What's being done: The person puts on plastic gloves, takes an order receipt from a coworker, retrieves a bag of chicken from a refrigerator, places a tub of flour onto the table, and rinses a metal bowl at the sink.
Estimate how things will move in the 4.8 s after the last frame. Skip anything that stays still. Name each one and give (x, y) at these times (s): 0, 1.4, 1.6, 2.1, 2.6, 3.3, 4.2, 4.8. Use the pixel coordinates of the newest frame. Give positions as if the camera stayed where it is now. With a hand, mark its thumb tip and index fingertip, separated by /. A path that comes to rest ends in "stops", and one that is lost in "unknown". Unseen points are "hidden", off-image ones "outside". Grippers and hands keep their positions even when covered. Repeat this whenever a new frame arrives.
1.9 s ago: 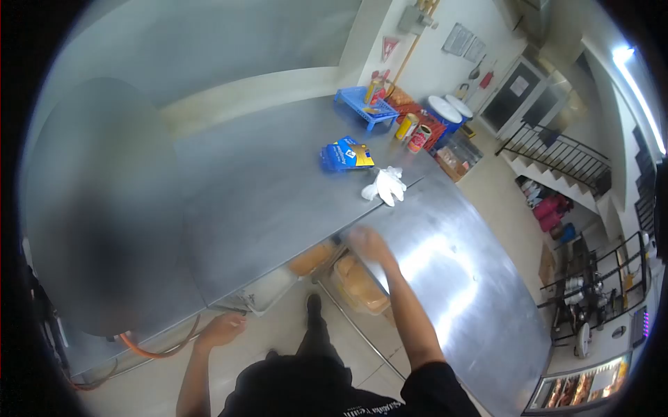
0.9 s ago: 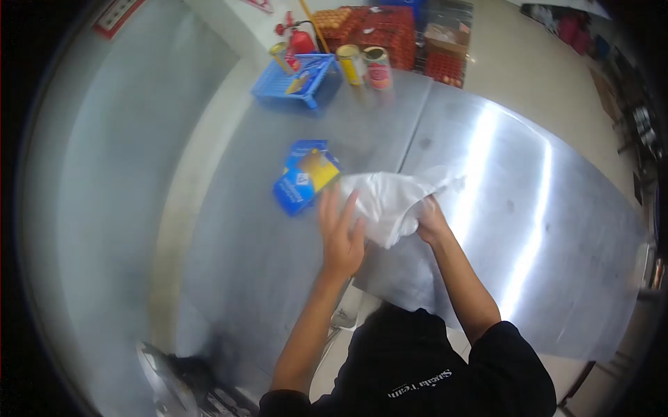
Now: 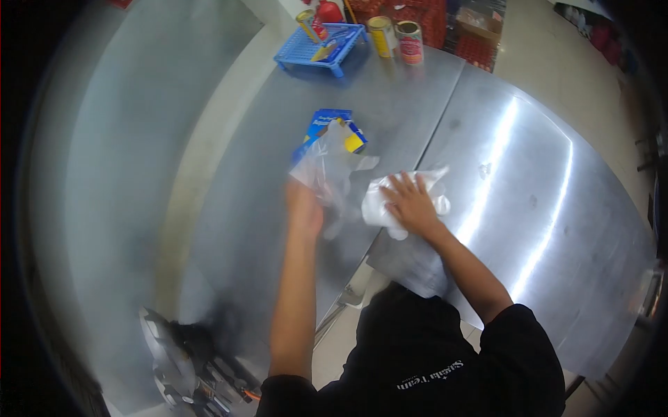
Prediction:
clear plastic glove: (329, 172) outside outside outside outside outside hidden hidden
left hand: (309, 163)/(317, 161) outside outside outside outside outside unknown
right hand: (389, 203)/(386, 186) outside outside outside outside outside unknown

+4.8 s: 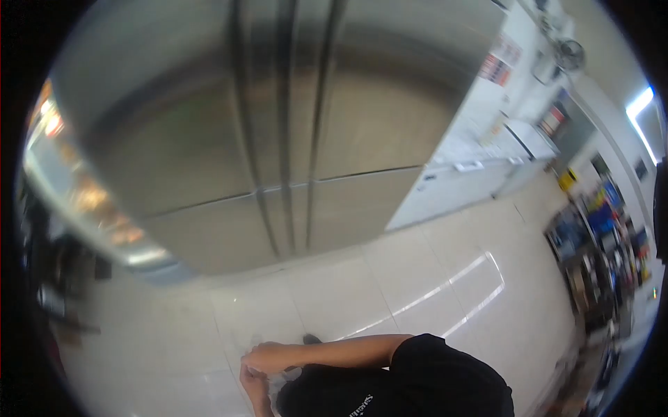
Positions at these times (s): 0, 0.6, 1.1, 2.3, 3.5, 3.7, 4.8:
clear plastic glove: (280, 379) (231, 328) (182, 412) hidden hidden hidden hidden
left hand: (264, 366)/(256, 355) (228, 340)/(246, 336) outside unknown
right hand: (257, 365)/(256, 363) (250, 329)/(247, 322) outside unknown

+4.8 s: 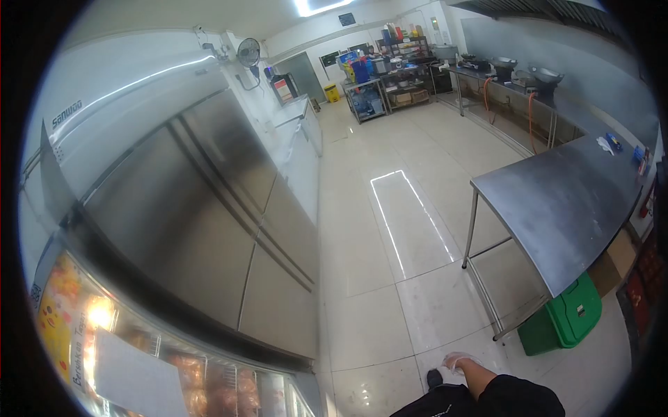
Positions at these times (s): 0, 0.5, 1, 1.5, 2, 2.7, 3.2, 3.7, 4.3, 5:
clear plastic glove: hidden hidden hidden hidden (367, 204) (349, 143) (344, 130) (337, 108) (333, 86) (329, 83)
white printed order receipt: hidden hidden hidden (331, 69) (331, 69) (331, 69) (331, 69) (331, 69) (352, 106) (349, 98)

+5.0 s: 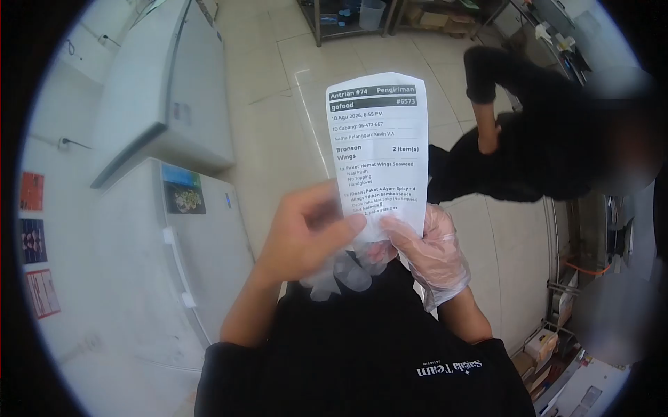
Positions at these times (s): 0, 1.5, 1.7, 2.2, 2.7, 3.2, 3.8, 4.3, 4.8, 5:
white printed order receipt: (378, 158) (373, 163) (371, 164) (348, 155) (351, 172) (350, 178) (358, 176) stops
left hand: (316, 204)/(331, 185) (354, 214)/(370, 203) (353, 213)/(371, 204) (350, 202)/(360, 189) (347, 195)/(349, 165) (337, 201)/(335, 163) (343, 199)/(341, 159) (348, 205)/(343, 159) stops
right hand: (348, 211)/(338, 208) (385, 224)/(371, 220) (384, 225)/(369, 220) (422, 238)/(408, 178) (389, 229)/(366, 167) (399, 233)/(395, 176) (394, 235)/(389, 179) (397, 233)/(393, 177) (388, 236)/(381, 184) (393, 231)/(386, 178)

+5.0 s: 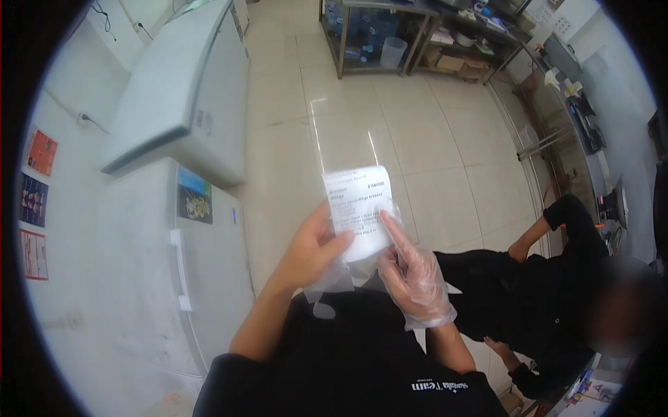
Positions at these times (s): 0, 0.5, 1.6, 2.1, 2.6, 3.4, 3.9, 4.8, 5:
clear plastic glove: (330, 286) (338, 281) (321, 288) (329, 286) (322, 277) (322, 269) (324, 266) (335, 268) (336, 266)
white printed order receipt: (360, 212) (370, 213) (366, 226) (360, 216) (354, 207) (355, 208) (350, 207) (360, 211) (364, 215)
left hand: (353, 232)/(353, 193) (360, 232)/(362, 195) (349, 240)/(351, 199) (350, 231)/(343, 184) (328, 225)/(323, 179) (330, 224)/(328, 179) (326, 223)/(323, 179) (343, 222)/(340, 179) (341, 227)/(342, 185)
right hand: (390, 259)/(388, 210) (404, 252)/(413, 207) (389, 235)/(381, 234) (388, 240)/(378, 242) (376, 235)/(367, 240) (375, 234)/(368, 242) (370, 232)/(363, 238) (382, 226)/(376, 219) (388, 224)/(384, 217)

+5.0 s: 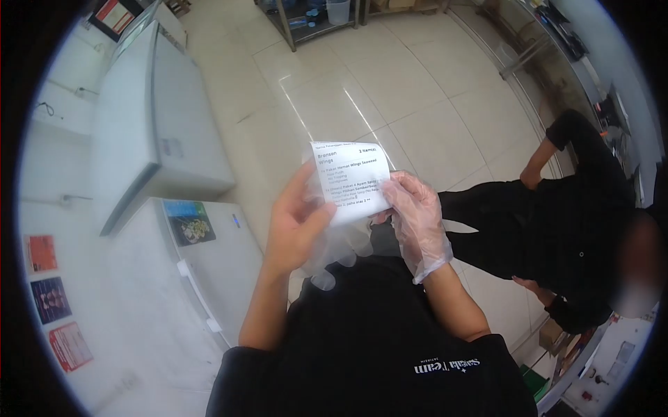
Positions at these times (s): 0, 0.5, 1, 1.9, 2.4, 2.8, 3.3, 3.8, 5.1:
clear plastic glove: (338, 248) (350, 245) (355, 231) (361, 235) (312, 240) (317, 244) (337, 237) (320, 252) (317, 254)
white printed order receipt: (353, 181) (364, 180) (377, 168) (394, 159) (423, 130) (428, 116) (488, 100) (490, 93) (497, 87)
left hand: (331, 203)/(317, 156) (357, 196)/(346, 145) (358, 188)/(347, 144) (378, 194)/(374, 143) (326, 214)/(329, 198) (328, 212)/(328, 193) (342, 213)/(345, 192) (325, 233)/(329, 214) (323, 233)/(325, 221)
right hand: (383, 184)/(376, 176) (383, 191)/(380, 178) (390, 189)/(384, 183) (407, 168)/(398, 164) (432, 141)/(422, 136) (441, 130)/(432, 117) (498, 119)/(486, 101) (501, 113)/(490, 92) (516, 113)/(506, 80)

